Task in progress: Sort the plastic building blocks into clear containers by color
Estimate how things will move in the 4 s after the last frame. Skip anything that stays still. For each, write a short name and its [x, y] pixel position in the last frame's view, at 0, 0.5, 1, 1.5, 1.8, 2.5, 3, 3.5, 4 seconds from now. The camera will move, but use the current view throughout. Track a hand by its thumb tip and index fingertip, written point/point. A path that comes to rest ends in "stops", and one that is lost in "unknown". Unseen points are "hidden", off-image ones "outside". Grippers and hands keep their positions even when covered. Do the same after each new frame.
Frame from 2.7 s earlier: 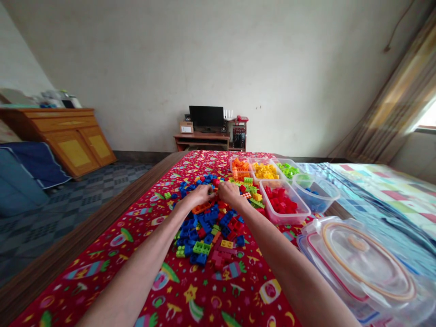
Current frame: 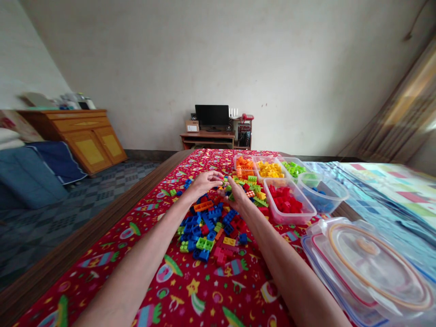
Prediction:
small green block: [173, 193] [173, 193] [187, 180] hidden hidden hidden hidden hidden hidden
handful of green blocks: [229, 190] [231, 192] [234, 192] [231, 190] [234, 187] [239, 182] [242, 168] [284, 163] hidden
left hand: [224, 183]/[224, 178] [177, 189]/[177, 186] [191, 184]/[191, 184] [225, 182]/[229, 181] [227, 194]/[227, 189] [218, 182]/[216, 187] [234, 203]/[238, 196] stops
right hand: [226, 177]/[225, 183] [225, 181]/[229, 183] [239, 178]/[228, 179] [229, 177]/[228, 179] [233, 174]/[232, 179] [241, 170]/[240, 179] [241, 160]/[243, 163] [279, 166]/[282, 169] unknown

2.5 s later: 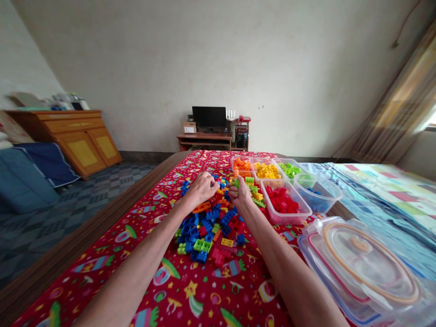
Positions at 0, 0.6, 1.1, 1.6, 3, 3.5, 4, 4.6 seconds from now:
handful of green blocks: [236, 183] [240, 169] [281, 164] hidden hidden hidden hidden hidden
handful of green blocks: hidden hidden hidden hidden hidden [232, 189] [246, 181] [234, 185]
left hand: [216, 184]/[213, 188] [232, 204]/[235, 197] [230, 203]/[235, 197] [230, 203]/[235, 196] [218, 192]/[218, 196] [227, 202]/[229, 199] [222, 195]/[220, 195] [226, 193]/[224, 189]
right hand: [239, 171]/[237, 181] [238, 162]/[240, 164] [276, 167]/[279, 170] unknown

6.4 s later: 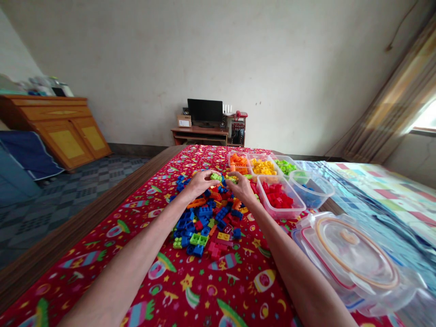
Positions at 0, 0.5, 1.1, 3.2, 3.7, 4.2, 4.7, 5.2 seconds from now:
handful of green blocks: [232, 179] [233, 178] [236, 177] [279, 160] [283, 162] [283, 162] hidden hidden
left hand: [223, 182]/[222, 177] [224, 176]/[226, 176] [219, 187]/[221, 190] [220, 190]/[224, 188] [220, 191]/[224, 189] [220, 190]/[223, 189] [220, 191]/[223, 191] [220, 190]/[218, 193]

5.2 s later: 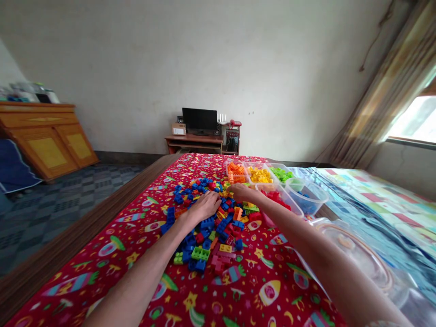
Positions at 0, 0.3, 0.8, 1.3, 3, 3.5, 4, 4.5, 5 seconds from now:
handful of green blocks: hidden hidden hidden hidden hidden [239, 181] [237, 179] [227, 187] [231, 184]

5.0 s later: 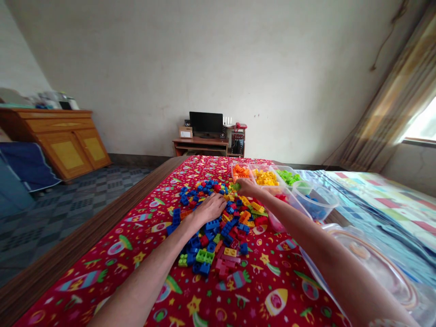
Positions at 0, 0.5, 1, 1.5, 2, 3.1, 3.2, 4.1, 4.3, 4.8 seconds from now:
handful of green blocks: [236, 186] [233, 190] [239, 182] [286, 169] [288, 175] hidden hidden hidden hidden hidden
right hand: [239, 192]/[236, 189] [236, 194]/[231, 191] [243, 186]/[239, 183] [288, 175]/[284, 174] [291, 165]/[291, 164] [253, 212]/[242, 207] [251, 210]/[239, 204] [252, 202]/[247, 203] [247, 203]/[242, 202] [246, 202]/[244, 201]

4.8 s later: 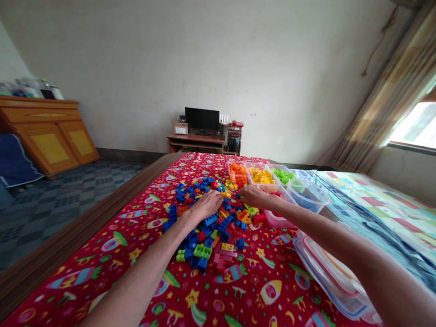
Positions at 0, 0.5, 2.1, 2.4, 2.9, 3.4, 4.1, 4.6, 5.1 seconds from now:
lime green block: [253, 211] hidden hidden hidden hidden [249, 203] [249, 205] [261, 190] [288, 167]
right hand: [243, 199]/[240, 198] [253, 220]/[239, 206] [253, 207]/[247, 208] [252, 208]/[247, 208] [251, 208]/[248, 211] [246, 195]/[245, 202] [245, 196]/[239, 199] [254, 181]/[256, 187] [288, 158]/[288, 163]

